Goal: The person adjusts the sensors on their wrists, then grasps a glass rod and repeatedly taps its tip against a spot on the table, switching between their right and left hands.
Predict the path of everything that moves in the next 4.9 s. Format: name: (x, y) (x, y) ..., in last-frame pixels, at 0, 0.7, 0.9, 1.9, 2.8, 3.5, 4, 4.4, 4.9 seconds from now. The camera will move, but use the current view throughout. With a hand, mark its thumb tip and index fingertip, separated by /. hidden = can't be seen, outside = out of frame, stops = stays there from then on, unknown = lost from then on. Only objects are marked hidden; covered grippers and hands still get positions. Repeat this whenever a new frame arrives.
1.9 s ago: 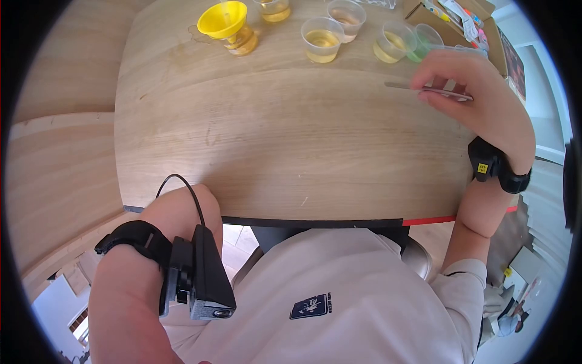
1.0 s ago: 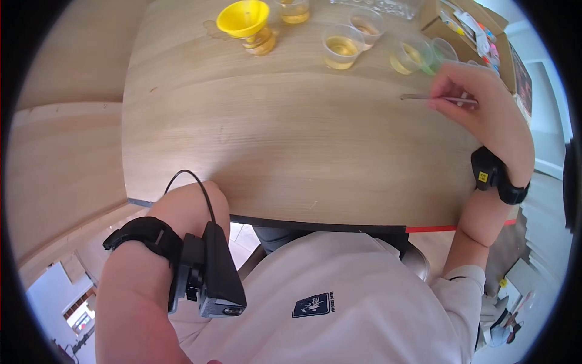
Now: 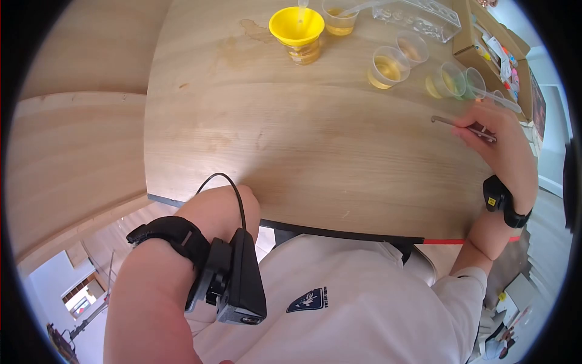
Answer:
thin metal stirring rod with a small scoop tip: (465, 128) (465, 129) (465, 130) (469, 136) (468, 132) (471, 136) (472, 139) (466, 150) (461, 153)
left hand: outside outside outside outside outside outside outside outside outside/(374, 358)
right hand: (462, 133)/(465, 126) (465, 137)/(466, 127) (463, 138)/(466, 128) (465, 143)/(469, 134) (466, 138)/(469, 128) (468, 143)/(475, 134) (469, 144)/(477, 137) (464, 156)/(468, 149) (452, 158)/(459, 155)

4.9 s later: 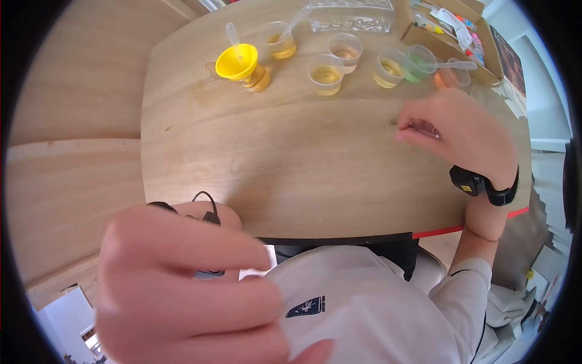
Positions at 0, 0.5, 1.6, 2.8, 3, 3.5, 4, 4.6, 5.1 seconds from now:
thin metal stirring rod with a small scoop tip: (417, 128) (417, 123) (428, 134) (417, 120) (419, 124) stops
left hand: (306, 353)/(289, 340) (331, 288)/(332, 298) (333, 124)/(298, 132) (306, 128)/(272, 131) (304, 130)/(271, 131) (303, 131)/(269, 132) (303, 130)/(269, 132) (300, 131)/(271, 130) (304, 130)/(269, 134)
right hand: (409, 136)/(417, 132) (411, 128)/(415, 119) (418, 135)/(418, 126) (403, 123)/(406, 113) (403, 125)/(405, 114) (405, 121)/(407, 119) stops

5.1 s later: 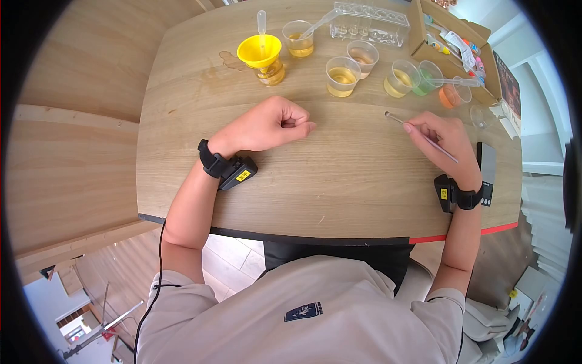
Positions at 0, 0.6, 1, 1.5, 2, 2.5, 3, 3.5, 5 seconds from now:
thin metal stirring rod with a small scoop tip: (421, 136) (422, 136) (423, 135) (459, 219) (461, 224) (462, 223) (464, 226) (463, 226) (461, 220)
left hand: (312, 128)/(278, 128) (312, 130)/(279, 127) (309, 130)/(279, 127) (314, 125)/(290, 136) (308, 112)/(291, 133) (312, 108)/(295, 130) (313, 108)/(295, 127) (310, 106)/(294, 123) (309, 96)/(297, 114)
right hand: (413, 130)/(413, 130) (413, 130)/(414, 130) (415, 131)/(416, 131) (446, 231)/(452, 218) (446, 231)/(452, 222) (448, 225)/(453, 217) (453, 227)/(458, 220) (453, 229)/(459, 225) (459, 224)/(458, 219)

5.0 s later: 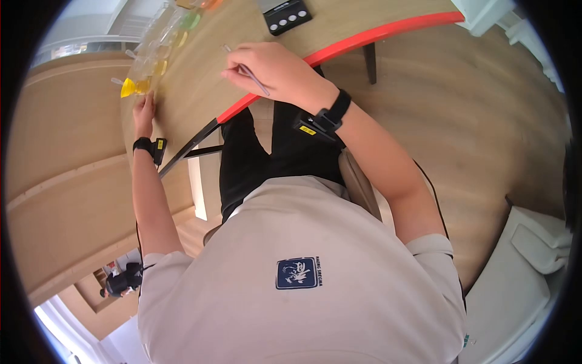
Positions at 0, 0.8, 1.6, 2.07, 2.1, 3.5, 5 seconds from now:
right hand: (228, 76)/(240, 72) (227, 77)/(237, 74) (234, 75)/(244, 75) (235, 75)/(246, 75) (236, 76)/(248, 76) (232, 71)/(242, 68) (237, 63)/(242, 62)

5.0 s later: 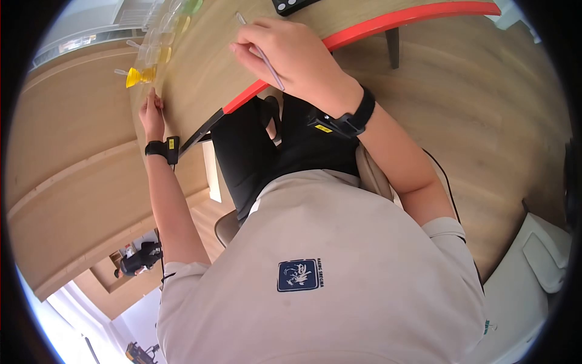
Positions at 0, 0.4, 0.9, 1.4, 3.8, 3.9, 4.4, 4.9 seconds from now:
thin metal stirring rod with a small scoop tip: (260, 51) (264, 48) (263, 47) (265, 51) hidden (257, 44) (175, 53) (191, 35)

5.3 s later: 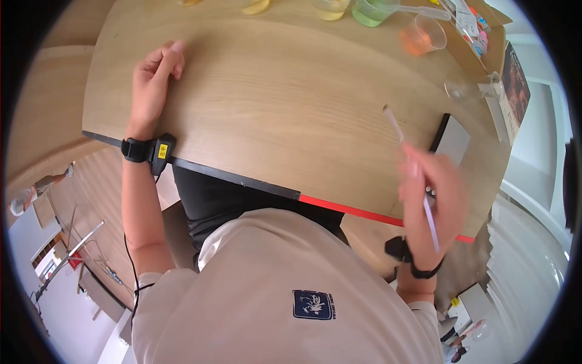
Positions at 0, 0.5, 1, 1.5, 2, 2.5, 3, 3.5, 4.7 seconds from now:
thin metal stirring rod with a small scoop tip: (417, 175) (377, 211) (398, 200) (411, 167) (411, 191) hidden hidden hidden (394, 191)
left hand: (177, 48)/(173, 72) (166, 45)/(160, 69) (146, 73)/(150, 91) (179, 64)/(176, 75) (174, 70)/(177, 83) (98, 128)/(100, 140) (172, 241)/(162, 231) (173, 238)/(162, 230) (184, 192)/(177, 174)
right hand: (400, 174)/(400, 157) (364, 212)/(381, 201) (406, 201)/(397, 183) (425, 186)/(416, 168) (427, 192)/(422, 173) (402, 174)/(402, 158) (384, 170)/(384, 157) (385, 145)/(388, 134) (394, 179)/(395, 177)

